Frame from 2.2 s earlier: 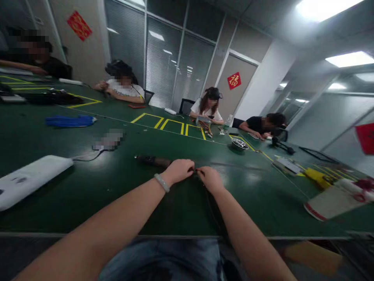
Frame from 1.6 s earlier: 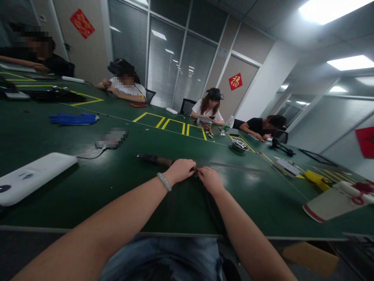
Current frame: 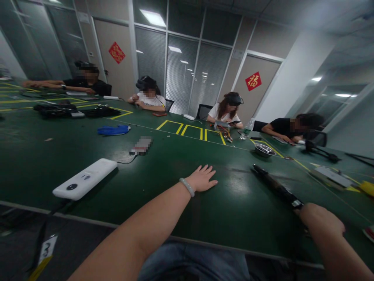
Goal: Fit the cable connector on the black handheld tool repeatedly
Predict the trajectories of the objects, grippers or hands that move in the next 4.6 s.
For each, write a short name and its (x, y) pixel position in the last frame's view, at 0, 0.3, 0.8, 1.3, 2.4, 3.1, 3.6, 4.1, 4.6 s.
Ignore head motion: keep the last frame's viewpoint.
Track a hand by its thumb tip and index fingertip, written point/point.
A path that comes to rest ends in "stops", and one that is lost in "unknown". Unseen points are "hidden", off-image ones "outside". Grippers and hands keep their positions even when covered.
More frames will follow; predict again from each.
black electric screwdriver: (276, 186) (280, 186) (280, 186) (280, 186) (202, 169) (203, 172) (198, 170) stops
black cable with connector: (304, 209) (312, 213) (312, 213) (312, 213) (251, 194) (243, 195) (235, 195) (239, 180) (236, 178)
left hand: (218, 182)/(217, 172) (217, 183)/(218, 171) (208, 185)/(216, 174) (218, 184)/(218, 172) (224, 171)/(227, 160) (226, 186)/(231, 175) (220, 181)/(223, 177) (223, 179)/(222, 177) (224, 178)/(223, 176)
right hand: (296, 206)/(301, 212) (223, 176)/(222, 164) (198, 186)/(193, 172) (248, 173)/(257, 166) (213, 177)/(214, 172) (244, 198)/(250, 191) (226, 197)/(227, 199) (226, 179)/(225, 180) (230, 180)/(229, 179)

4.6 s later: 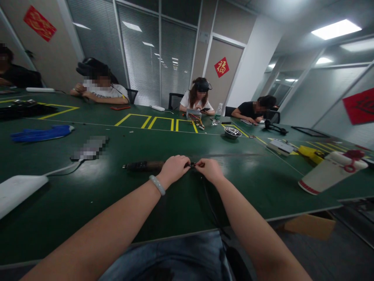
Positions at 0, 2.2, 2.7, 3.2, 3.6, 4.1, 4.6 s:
black electric screwdriver: (157, 166) (222, 161) (233, 163) (249, 166) stops
black cable with connector: (195, 165) (246, 171) (252, 176) (264, 185) (264, 185) (264, 185) (240, 182)
left hand: (191, 167)/(190, 165) (183, 161)/(185, 153) (184, 170)/(184, 161) (181, 174)/(186, 163) (181, 177)/(186, 163) (185, 171)/(185, 161) (184, 171)/(185, 160)
right hand: (197, 167)/(197, 167) (247, 173)/(248, 175) unknown

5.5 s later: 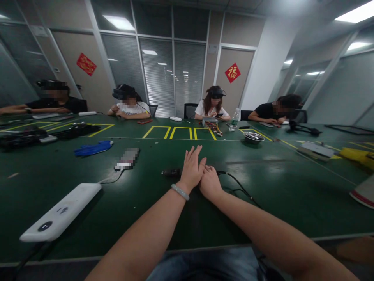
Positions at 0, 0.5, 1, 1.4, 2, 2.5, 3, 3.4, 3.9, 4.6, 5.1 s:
black cable with connector: (229, 184) (231, 185) (224, 188) (227, 182) (227, 177) (225, 175) (225, 175) (225, 176) (224, 175) stops
left hand: (204, 159)/(202, 147) (216, 173)/(218, 164) (217, 180)/(216, 174) (219, 177)/(217, 175) stops
right hand: (199, 177)/(196, 173) (225, 183)/(228, 175) (219, 186)/(221, 190) (226, 188)/(223, 184) (224, 178)/(222, 177) (225, 178)/(225, 177) (225, 178)/(224, 177) stops

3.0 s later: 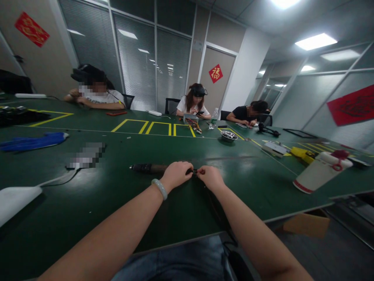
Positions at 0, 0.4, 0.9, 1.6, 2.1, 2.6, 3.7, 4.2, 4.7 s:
black electric screwdriver: (161, 169) (161, 169) (161, 169) (161, 170) (161, 169) (161, 170) (180, 167) (217, 168) (250, 170)
black cable with connector: (196, 171) (196, 172) (195, 171) (194, 172) (194, 172) (193, 172) (206, 169) (238, 175) (275, 183)
left hand: (193, 173)/(193, 171) (193, 173)/(193, 171) (192, 173)/(192, 171) (192, 173)/(191, 171) (192, 173)/(191, 172) (191, 174)/(191, 172) (185, 170)/(188, 164) (184, 166)/(183, 170) (186, 175)/(180, 179)
right hand: (199, 174)/(198, 173) (198, 174)/(196, 173) (198, 174)/(197, 173) (197, 173)/(195, 172) (197, 173)/(196, 173) (197, 174)/(195, 172) (211, 168)/(210, 169) unknown

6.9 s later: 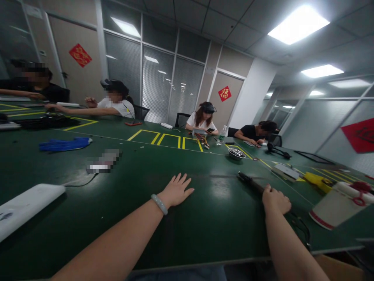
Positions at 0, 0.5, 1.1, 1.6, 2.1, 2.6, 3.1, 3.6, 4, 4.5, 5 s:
black electric screwdriver: (262, 190) (258, 191) (169, 184) (166, 184) (163, 184) (168, 184) (167, 184) stops
black cable with connector: (293, 216) (288, 217) (205, 197) (209, 207) (199, 201) (200, 193) (200, 191) (199, 190) stops
left hand: (195, 190)/(193, 180) (195, 189)/(192, 175) (189, 174)/(190, 165) (199, 199)/(201, 183) (193, 192)/(194, 188) stops
right hand: (270, 187)/(271, 194) (264, 186)/(265, 196) (182, 180)/(181, 178) (214, 209)/(226, 217) (197, 209)/(209, 211) (199, 193)/(200, 197) stops

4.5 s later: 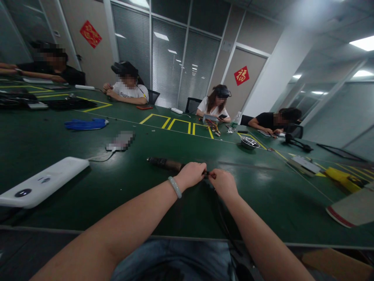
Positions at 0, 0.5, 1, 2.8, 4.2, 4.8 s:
black electric screwdriver: (176, 166) (177, 166) (177, 166) (283, 179) (280, 179) (216, 166)
black cable with connector: (209, 174) (208, 175) (209, 174) (315, 206) (308, 207) (259, 186)
left hand: (205, 175)/(205, 172) (205, 175)/(205, 172) (205, 175)/(207, 171) (196, 175)/(201, 165) (202, 172)/(201, 161) (204, 160)/(205, 146)
right hand: (211, 176)/(210, 177) (211, 176)/(210, 178) (210, 175)/(209, 174) (183, 172)/(178, 165) (276, 180)/(281, 180) (215, 170)/(215, 163)

